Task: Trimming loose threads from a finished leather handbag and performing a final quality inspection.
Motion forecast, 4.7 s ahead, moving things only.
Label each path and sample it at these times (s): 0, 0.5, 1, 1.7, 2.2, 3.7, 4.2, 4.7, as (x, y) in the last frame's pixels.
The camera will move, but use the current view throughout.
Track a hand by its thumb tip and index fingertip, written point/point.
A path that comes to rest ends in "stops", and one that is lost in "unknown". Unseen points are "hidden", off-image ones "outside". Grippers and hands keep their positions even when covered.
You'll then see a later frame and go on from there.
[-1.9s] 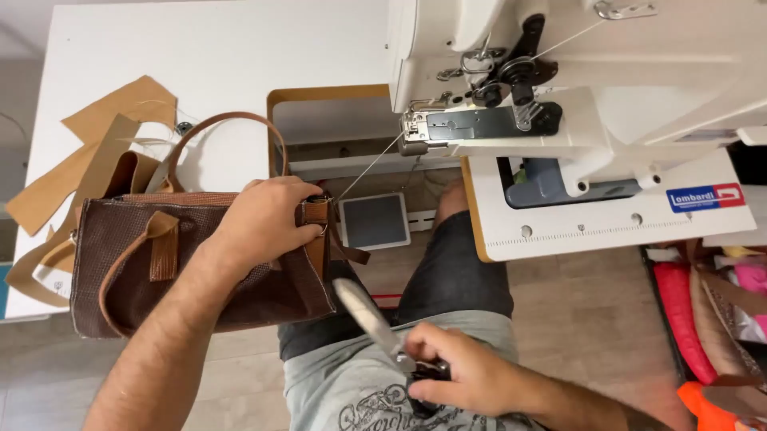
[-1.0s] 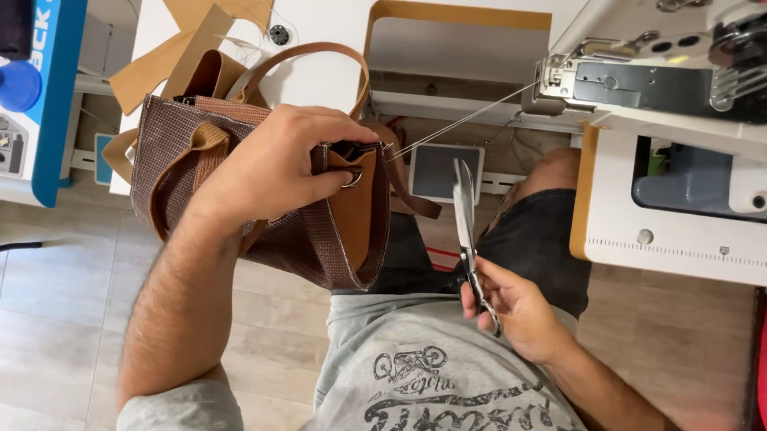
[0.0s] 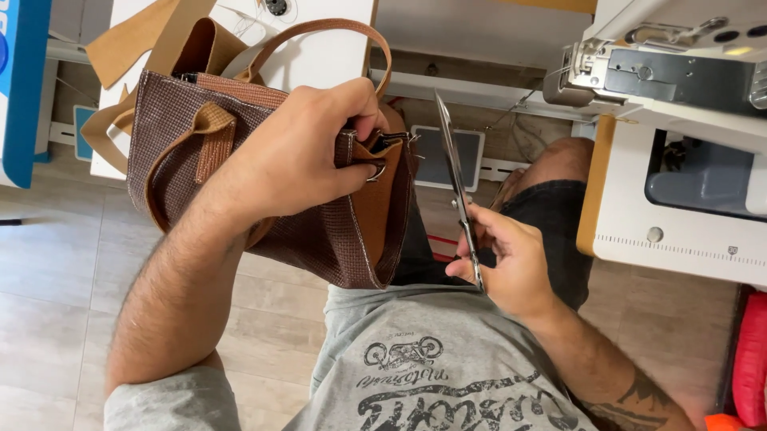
brown leather handbag: (273, 186) (273, 188) (273, 189) (266, 176) (222, 262) (223, 240) (227, 235) (220, 236)
large black-handled scissors: (461, 204) (464, 226) (448, 216) (478, 214) (462, 220) (415, 301) (395, 295) (458, 227)
left hand: (358, 171)/(352, 137) (352, 175)/(334, 134) (357, 180)/(345, 144) (357, 155)/(351, 111) (264, 239)/(270, 234) (287, 243)/(311, 227) (284, 244)/(294, 208) (288, 240)/(291, 199)
right hand: (445, 273)/(463, 207) (476, 310)/(459, 251) (463, 290)/(447, 225) (459, 254)/(484, 214) (454, 264)/(475, 222) (437, 360)/(421, 283) (416, 360)/(403, 279) (451, 296)/(453, 239)

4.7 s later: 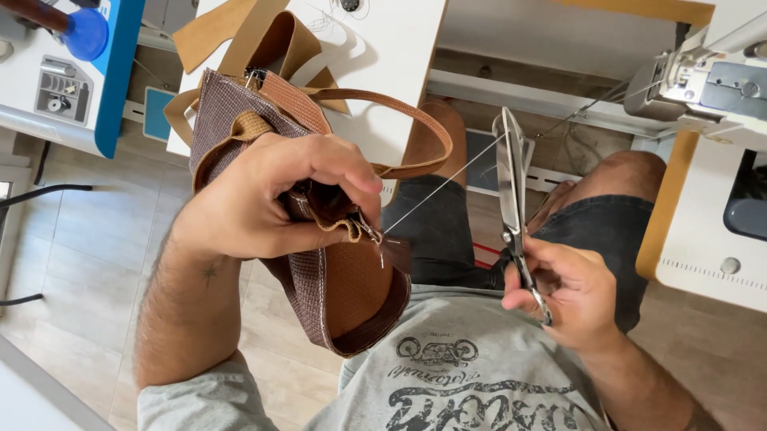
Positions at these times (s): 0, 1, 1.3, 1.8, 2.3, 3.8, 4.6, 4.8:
brown leather handbag: (302, 218) (308, 219) (302, 221) (258, 278) (281, 415) (395, 316) (436, 320) (439, 330)
large black-handled scissors: (515, 233) (469, 306) (481, 278) (472, 167) (442, 124) hidden hidden hidden
left hand: (359, 228)/(372, 189) (333, 232)/(348, 247) (335, 233)/(344, 246) (248, 227)/(248, 180) (242, 354)/(237, 279) (422, 259)/(426, 209) (487, 265)/(501, 220) (485, 280)/(502, 240)
right hand: (503, 303)/(508, 246) (473, 366)/(475, 288) (487, 350)/(487, 274) (472, 215)/(484, 167) (437, 155)/(448, 142) (410, 83)/(405, 83) (513, 229)/(510, 233) (518, 244)/(517, 253)

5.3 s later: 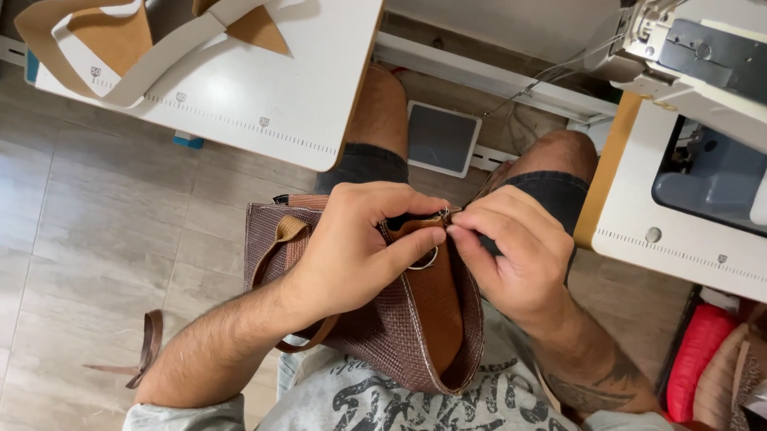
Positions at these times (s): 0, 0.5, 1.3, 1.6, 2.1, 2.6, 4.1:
brown leather handbag: (374, 299) (379, 308) outside (336, 406) (315, 402) outside (150, 416)
left hand: (442, 230)/(446, 205) (449, 250)/(461, 189) (456, 385)/(458, 351) (402, 354)/(375, 339) (277, 392)/(235, 389) outside (99, 374)/(84, 370)
right hand: (447, 218)/(449, 218) (486, 226)/(467, 234) (478, 293)/(480, 289) (425, 177)/(420, 171) (332, 273)/(314, 249) outside/(175, 420) (190, 383)/(195, 350)

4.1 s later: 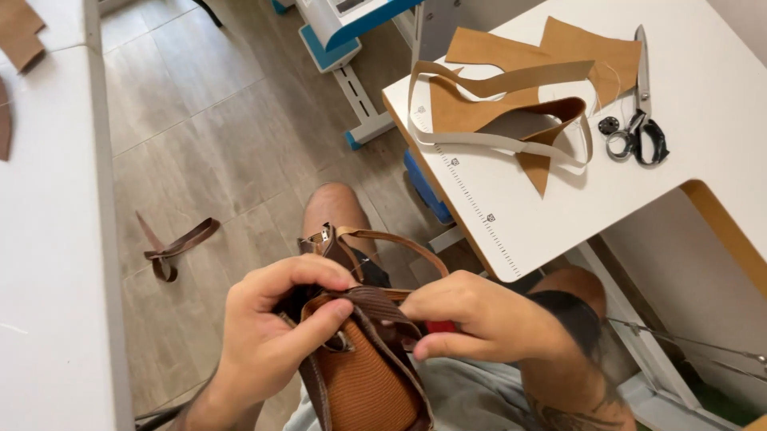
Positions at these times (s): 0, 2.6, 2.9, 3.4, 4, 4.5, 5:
right hand: (413, 362)/(395, 333) (121, 121)/(124, 123) outside/(7, 182) outside outside outside unknown

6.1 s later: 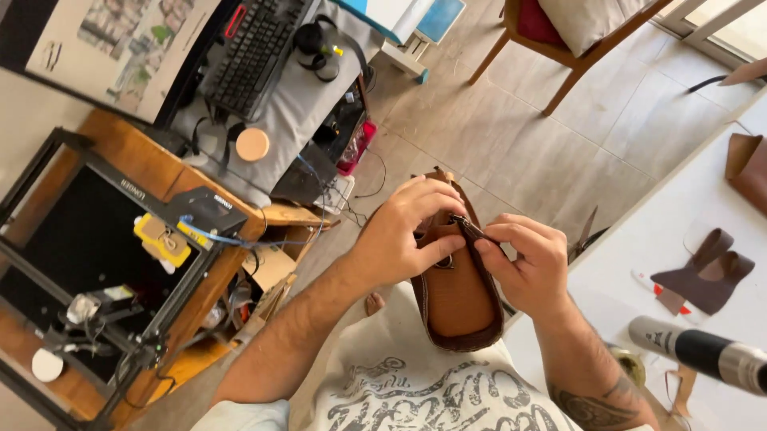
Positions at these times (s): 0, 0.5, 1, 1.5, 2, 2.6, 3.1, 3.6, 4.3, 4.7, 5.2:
brown leather handbag: (453, 273) outside outside outside outside outside outside outside outside outside outside
left hand: (464, 239)/(464, 213) outside outside outside outside outside outside outside outside outside outside
right hand: (477, 234)/(480, 240) outside outside outside outside outside outside outside outside outside outside

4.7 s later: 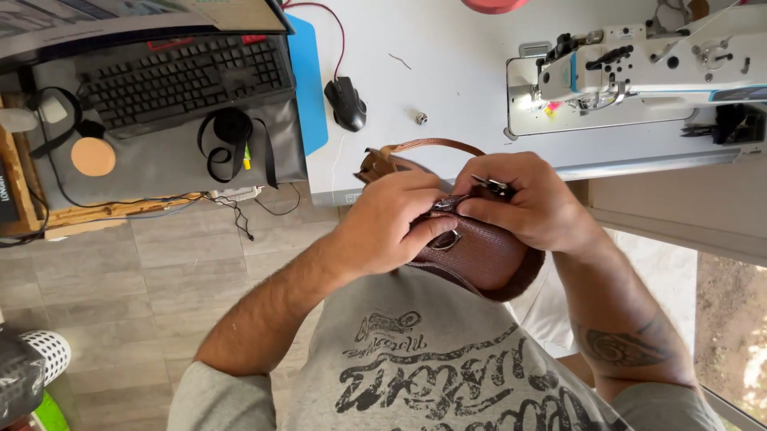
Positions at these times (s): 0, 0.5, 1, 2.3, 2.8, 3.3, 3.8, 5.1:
brown leather handbag: (461, 239) (516, 266) (522, 259) (523, 221) (529, 215) stops
small black thread snips: (493, 187) (559, 243) (570, 230) (556, 193) (566, 185) (560, 188) (560, 189) (564, 201)
left hand: (454, 219)/(444, 213) (519, 246)/(506, 250) (540, 240)/(517, 246) (544, 198)/(520, 204) (555, 198)/(522, 208) (558, 194)/(523, 208) (554, 198)/(525, 207) (546, 198)/(524, 200)
right hand: (459, 209)/(458, 198) (551, 250)/(563, 209) (555, 230)/(569, 201) (548, 193)/(563, 175) (568, 193)/(583, 169) (550, 189)/(568, 171) (556, 195)/(568, 174) (560, 209)/(574, 185)

